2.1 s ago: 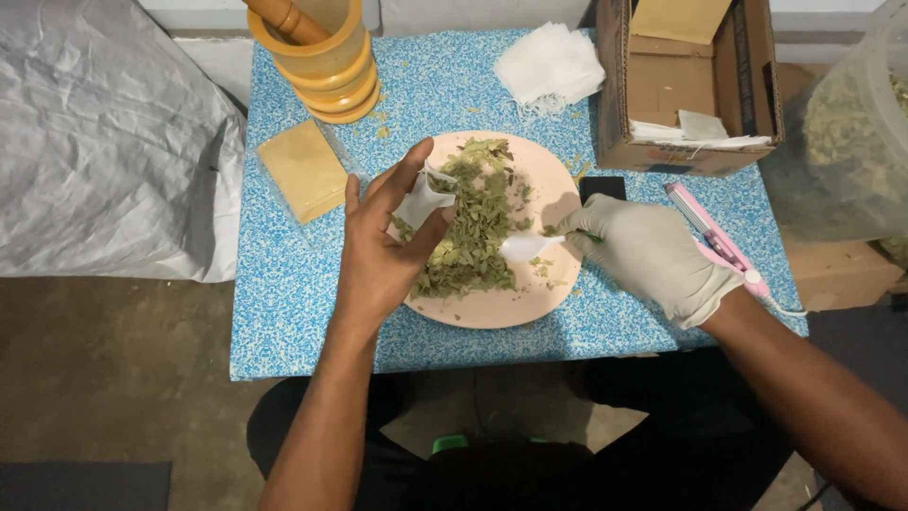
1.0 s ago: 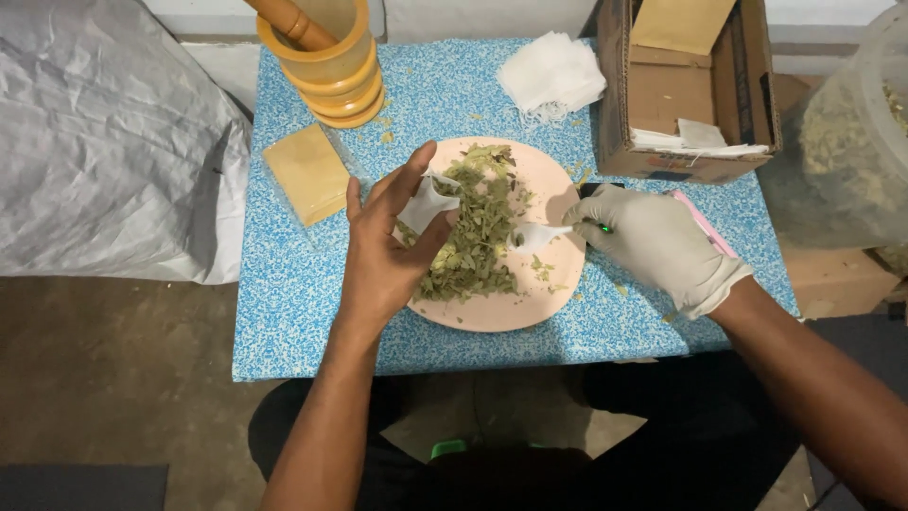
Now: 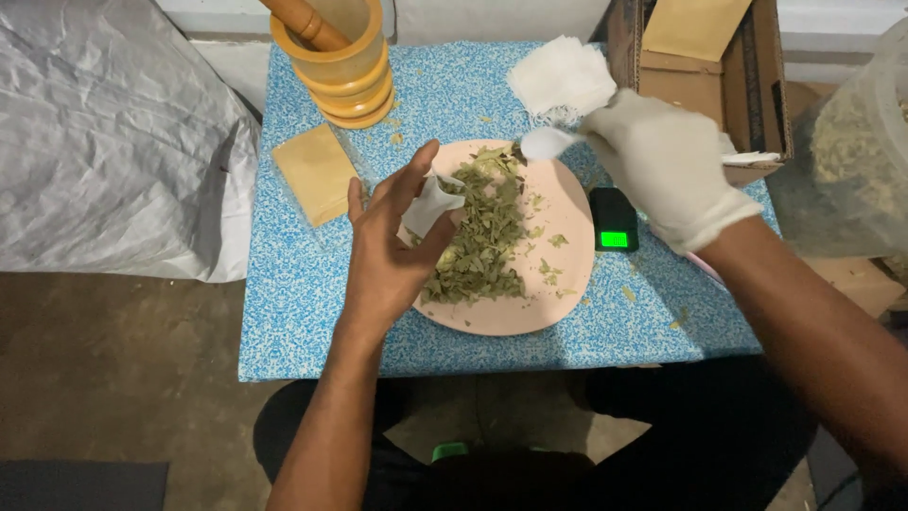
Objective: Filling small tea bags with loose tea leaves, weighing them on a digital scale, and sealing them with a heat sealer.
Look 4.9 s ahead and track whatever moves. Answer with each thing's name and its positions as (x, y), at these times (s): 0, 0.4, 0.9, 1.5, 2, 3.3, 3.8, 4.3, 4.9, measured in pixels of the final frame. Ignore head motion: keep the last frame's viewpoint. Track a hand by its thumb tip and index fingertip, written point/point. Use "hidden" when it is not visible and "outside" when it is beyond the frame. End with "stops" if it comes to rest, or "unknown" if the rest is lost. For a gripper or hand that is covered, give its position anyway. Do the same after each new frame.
small white tea bag: (431, 206) (437, 208) (438, 209) (458, 222) (475, 236) (476, 227) (485, 230) (486, 230) (443, 209)
white plastic spoon: (560, 141) (556, 231) (531, 240) (554, 219) (575, 192) (591, 106) (568, 144) (554, 161) (550, 224)
left hand: (459, 220)/(436, 149) (463, 223)/(442, 152) (465, 224)/(443, 155) (481, 240)/(466, 169) (496, 250)/(482, 176) (500, 242)/(476, 167) (512, 243)/(489, 165) (507, 240)/(486, 162) (461, 219)/(420, 138)
right hand: (590, 134)/(586, 136) (587, 221)/(589, 226) (556, 236)/(541, 228) (586, 218)/(577, 216) (611, 186)/(594, 176) (608, 134)/(593, 129) (544, 170)/(536, 166) (521, 189)/(518, 175) (588, 230)/(589, 233)

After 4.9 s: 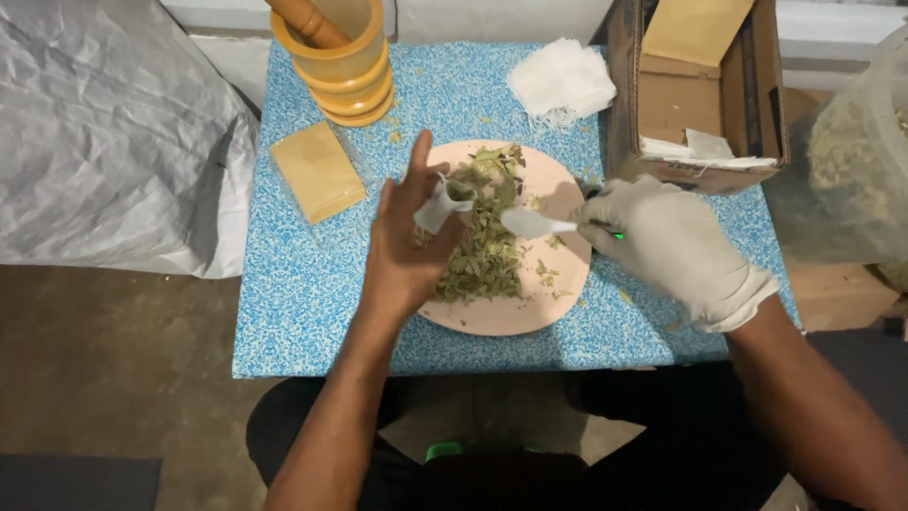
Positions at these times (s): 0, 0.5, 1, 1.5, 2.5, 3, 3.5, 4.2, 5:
small white tea bag: (440, 207) (448, 212) (453, 215) (476, 233) (472, 227) (470, 225) (475, 226) (458, 215) (462, 214)
white plastic spoon: (548, 224) (543, 245) (555, 226) (558, 194) (553, 199) (573, 162) (580, 149) (598, 117) (532, 255)
left hand: (458, 218)/(418, 136) (472, 222)/(431, 135) (480, 229)/(438, 140) (503, 242)/(464, 158) (499, 237)/(450, 149) (493, 233)/(445, 145) (498, 237)/(452, 146) (485, 229)/(428, 131) (490, 222)/(418, 126)
right hand: (585, 230)/(586, 233) (581, 231)/(592, 239) (591, 226)/(570, 222) (593, 193)/(589, 180) (596, 205)/(583, 189) (572, 212)/(575, 192) (552, 177)/(544, 165) (568, 160)/(570, 136) (491, 227)/(502, 209)

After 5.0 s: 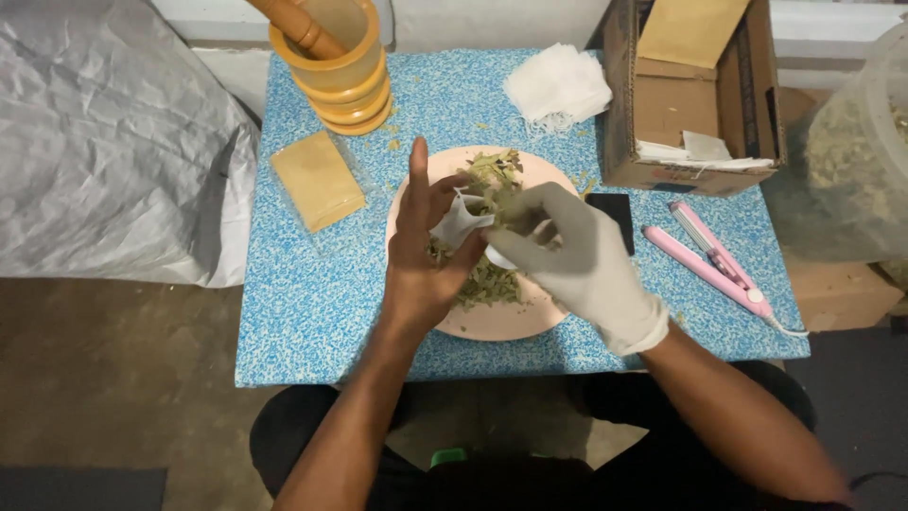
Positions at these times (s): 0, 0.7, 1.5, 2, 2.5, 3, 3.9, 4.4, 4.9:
small white tea bag: (460, 221) (488, 213) (491, 217) (490, 207) (492, 207) (486, 207) (478, 212) (409, 195) (430, 201)
white plastic spoon: (506, 261) (506, 261) (506, 261) (506, 261) (506, 261) (506, 261) (506, 261) (527, 262) (544, 247)
left hand: (488, 229)/(414, 136) (475, 218)/(473, 191) (459, 213)/(467, 211) (466, 213)/(466, 211) (468, 215)/(464, 212) (460, 210)/(459, 210) (466, 213)/(464, 214) (408, 182)/(404, 177) (446, 218)/(422, 197)
right hand: (489, 234)/(499, 215) (515, 211)/(514, 197) (486, 230)/(508, 219) (515, 198)/(502, 190) (489, 233)/(502, 221) (515, 193)/(493, 197) (495, 239)/(486, 232) (548, 253)/(553, 250) (561, 247)/(576, 242)

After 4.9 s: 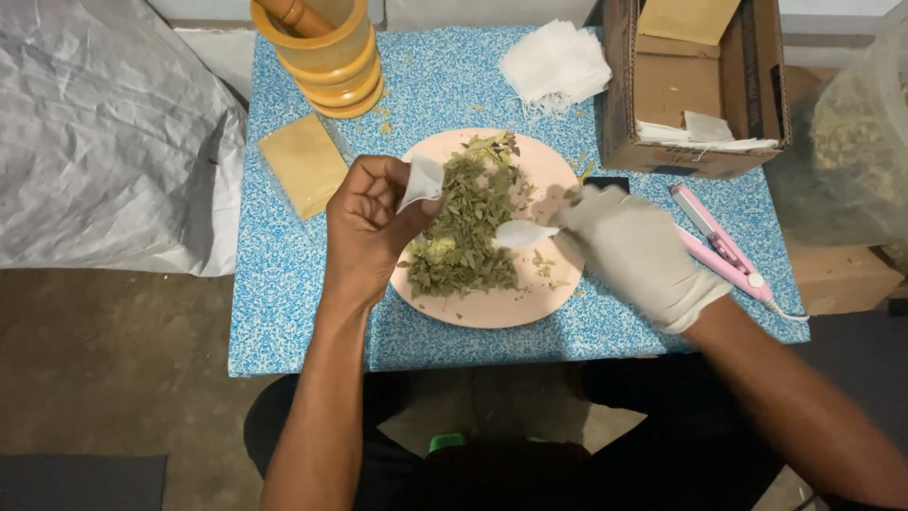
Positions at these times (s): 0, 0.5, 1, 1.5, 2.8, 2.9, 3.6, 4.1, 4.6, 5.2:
small white tea bag: (421, 186) (423, 185) (445, 198) (438, 196) (432, 193) (433, 192) (428, 193) (436, 194) (439, 198) (440, 200)
white plastic spoon: (539, 233) (546, 279) (525, 257) (547, 246) (560, 171) (553, 158) (562, 174) (534, 212) stops
left hand: (438, 204)/(413, 182) (445, 209)/(425, 142) (459, 221)/(452, 155) (450, 221)/(443, 153) (445, 216)/(436, 149) (445, 216)/(436, 149) (440, 215)/(432, 143) (449, 219)/(439, 148) (454, 223)/(446, 151) (456, 224)/(449, 151)
right hand: (558, 232)/(573, 227) (573, 270)/(593, 264) (536, 256)/(548, 245) (584, 223)/(600, 242) (578, 174)/(580, 174) (577, 160)/(574, 158) (595, 172)/(600, 181) (557, 201)/(566, 205) (564, 214)/(580, 218) (555, 207)/(561, 208)

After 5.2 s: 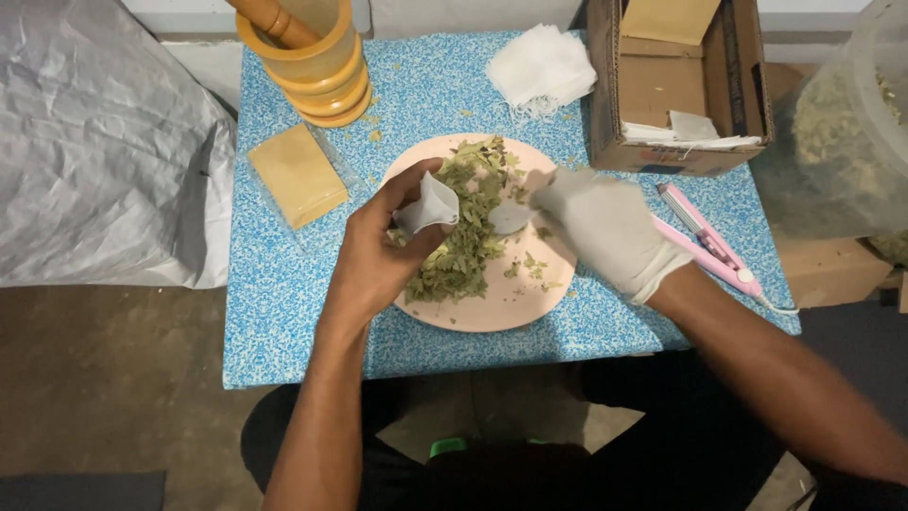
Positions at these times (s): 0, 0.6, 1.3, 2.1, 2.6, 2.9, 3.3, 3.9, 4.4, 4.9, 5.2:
small white tea bag: (430, 204) (428, 203) (430, 204) (430, 203) (430, 202) (428, 204) (437, 209) (443, 213) (466, 219) stops
white plastic spoon: (524, 214) (537, 221) (542, 224) (509, 252) (525, 235) (545, 231) (516, 242) (535, 220) (550, 172) (520, 179) (518, 180)
left hand: (447, 228)/(437, 155) (447, 228)/(435, 155) (446, 227)/(436, 154) (447, 224)/(435, 151) (448, 225)/(434, 152) (446, 228)/(435, 154) (452, 235)/(444, 158) (453, 242)/(451, 167) (479, 243)/(470, 181) stops
right hand: (545, 208)/(552, 209) (558, 222)/(574, 226) (568, 220)/(574, 226) (524, 254)/(524, 241) (549, 239)/(544, 230) (571, 227)/(569, 228) (527, 244)/(545, 237) (564, 221)/(560, 213) (586, 176)/(574, 155) (553, 177)/(546, 168) (557, 181)/(548, 166)

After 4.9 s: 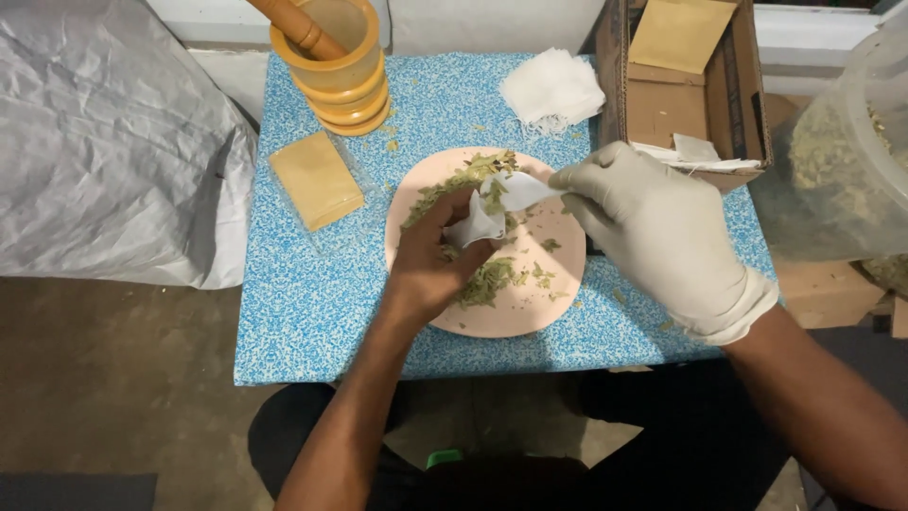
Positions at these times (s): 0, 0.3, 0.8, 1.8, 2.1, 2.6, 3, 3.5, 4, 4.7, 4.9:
small white tea bag: (480, 221) (479, 221) (451, 201) (447, 198) (450, 201) (465, 209) (477, 208) (506, 194) (493, 198) (448, 212) (459, 208)
white plastic spoon: (538, 189) (536, 190) (527, 246) (525, 266) (525, 266) (525, 266) (525, 266) (525, 266) (525, 266) (518, 261) (541, 273)
left hand: (495, 243)/(482, 193) (495, 244)/(480, 190) (467, 221)/(453, 169) (471, 214)/(453, 163) (469, 218)/(451, 168) (478, 229)/(465, 171) (498, 227)/(471, 171) (479, 211)/(480, 204) (480, 208)/(480, 192) (453, 222)/(429, 216) (473, 232)/(446, 217)
right hand: (567, 189)/(561, 180) (571, 193)/(563, 178) (540, 259)/(552, 255) (647, 257)/(626, 242) (645, 255)/(624, 243) (600, 225)/(578, 209) (496, 215)/(501, 204) (556, 172)/(547, 165) (510, 215)/(517, 211) (541, 264)/(554, 261) (563, 262)/(572, 261)

